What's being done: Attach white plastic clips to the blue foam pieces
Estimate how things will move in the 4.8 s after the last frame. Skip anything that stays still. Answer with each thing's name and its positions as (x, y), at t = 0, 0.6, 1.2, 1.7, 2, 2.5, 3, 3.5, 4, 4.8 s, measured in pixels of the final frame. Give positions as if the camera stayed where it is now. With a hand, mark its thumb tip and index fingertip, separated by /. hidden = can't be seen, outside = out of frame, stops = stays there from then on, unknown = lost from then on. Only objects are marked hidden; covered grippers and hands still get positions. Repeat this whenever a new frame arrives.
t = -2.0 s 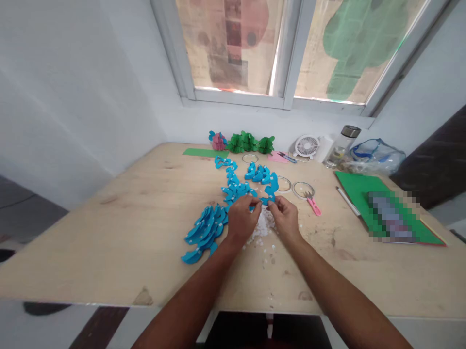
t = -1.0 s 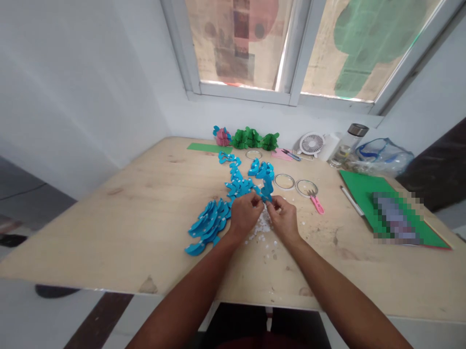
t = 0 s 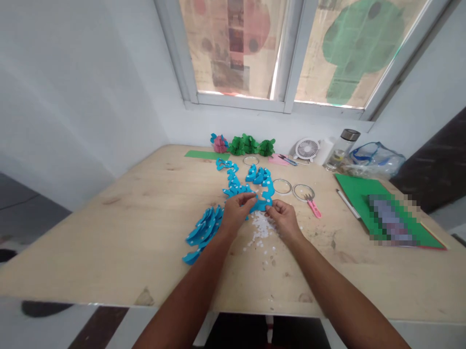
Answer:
chain of curved blue pieces with white tabs: (267, 197) (260, 202) (260, 203) (259, 203) (261, 204) (265, 198) stops
left hand: (257, 200)/(257, 197) (257, 202)/(256, 198) (258, 202)/(257, 199) (258, 201)/(254, 205) (256, 198)/(255, 200) (261, 207)/(264, 207) (260, 207)/(262, 209) (261, 208)/(263, 211) (259, 206)/(262, 209) (250, 208)/(257, 206)

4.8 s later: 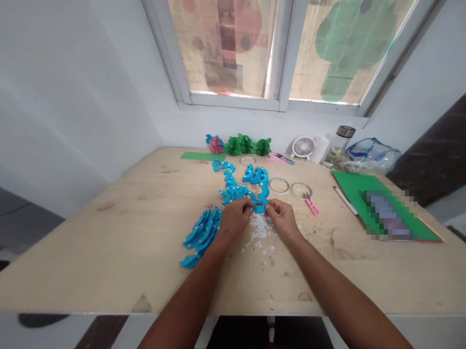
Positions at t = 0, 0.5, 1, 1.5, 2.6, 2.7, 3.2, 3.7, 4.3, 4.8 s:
chain of curved blue pieces with white tabs: (261, 200) (257, 202) (262, 214) (262, 213) (260, 220) (261, 220) (260, 218) (264, 213) stops
left hand: (248, 208)/(255, 206) (251, 198)/(255, 196) (261, 211)/(265, 211) (260, 205)/(264, 203) (260, 206)/(260, 211) (260, 206)/(261, 210) (255, 203)/(258, 204) (250, 201)/(252, 211) (258, 203)/(258, 211) (263, 206)/(264, 211)
right hand: (266, 206)/(263, 210) (260, 210)/(259, 216) (266, 205)/(263, 204) (264, 207)/(262, 208) (265, 211)/(263, 216) (265, 211)/(263, 215) (264, 207)/(260, 209) (271, 201)/(268, 202) (271, 200)/(268, 202) (267, 204)/(266, 207)

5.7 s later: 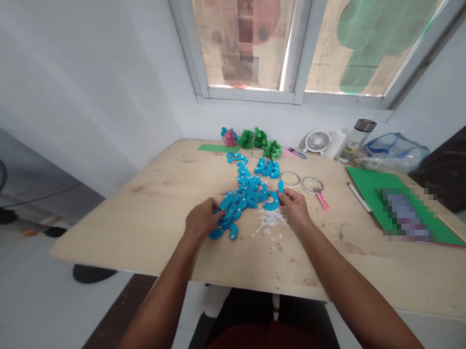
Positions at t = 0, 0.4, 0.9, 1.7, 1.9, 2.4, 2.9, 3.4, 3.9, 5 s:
chain of curved blue pieces with white tabs: (275, 202) (274, 202) (274, 203) (273, 202) (273, 203) (265, 208) (260, 212) (264, 208) (274, 203) (275, 201)
curved blue piece with white tabs: hidden (224, 194) (221, 179) (216, 175) (218, 174) (240, 176) (247, 178) (239, 176) (271, 190) (271, 191)
left hand: (222, 211)/(217, 211) (227, 192)/(226, 193) (220, 188)/(216, 189) (220, 187)/(219, 191) (224, 188)/(220, 188) (249, 190)/(248, 189) (257, 191)/(256, 191) (246, 191)/(242, 190) (273, 204)/(267, 203) (267, 195)/(265, 196)
right hand: (277, 194)/(277, 198) (276, 194)/(276, 201) (276, 194)/(275, 200) (275, 194)/(276, 200) (275, 194)/(275, 200) (266, 209)/(263, 211) (261, 211)/(265, 219) (267, 201)/(266, 203) (278, 196)/(276, 197) (277, 194)/(275, 198)

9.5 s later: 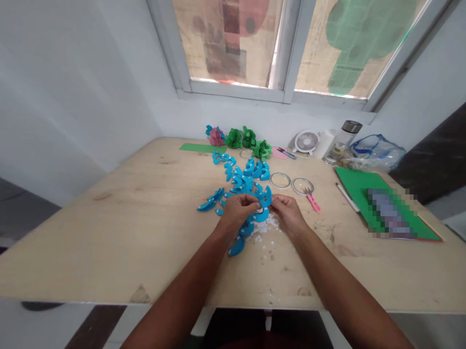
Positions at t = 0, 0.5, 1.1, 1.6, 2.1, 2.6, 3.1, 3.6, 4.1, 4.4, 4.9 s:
chain of curved blue pieces with white tabs: (265, 209) (265, 208) (265, 210) (264, 212) (263, 212) (264, 212) (264, 216) stops
left hand: (262, 206)/(260, 205) (261, 207)/(259, 205) (262, 207)/(258, 205) (263, 203)/(260, 203) (262, 204)/(258, 207) (262, 204)/(259, 208) (259, 200)/(261, 198) (258, 200)/(261, 200) (257, 199)/(260, 201) (255, 198)/(259, 199) (252, 200)/(256, 200)
right hand: (268, 199)/(270, 209) (274, 192)/(270, 207) (266, 199)/(268, 210) (266, 200)/(269, 212) (265, 201)/(266, 211) (265, 201)/(265, 208) (264, 202)/(263, 211) (262, 205)/(268, 215) (262, 206)/(274, 217) (262, 205)/(265, 214) (264, 201)/(263, 211)

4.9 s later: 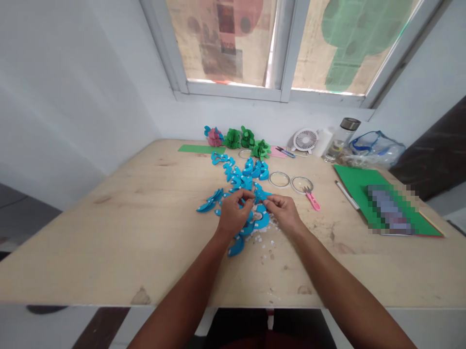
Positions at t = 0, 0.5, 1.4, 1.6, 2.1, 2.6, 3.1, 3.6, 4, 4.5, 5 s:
chain of curved blue pieces with white tabs: (264, 216) (266, 214) (266, 213) (266, 213) (267, 213) (267, 213) (264, 213) (261, 210) (258, 208) stops
left hand: (251, 199)/(255, 199) (253, 201)/(258, 200) (249, 201)/(254, 203) (249, 200)/(255, 204) (254, 201)/(257, 203) (260, 202)/(261, 202) (261, 206)/(261, 201) (259, 204)/(257, 199) (256, 200)/(254, 196) stops

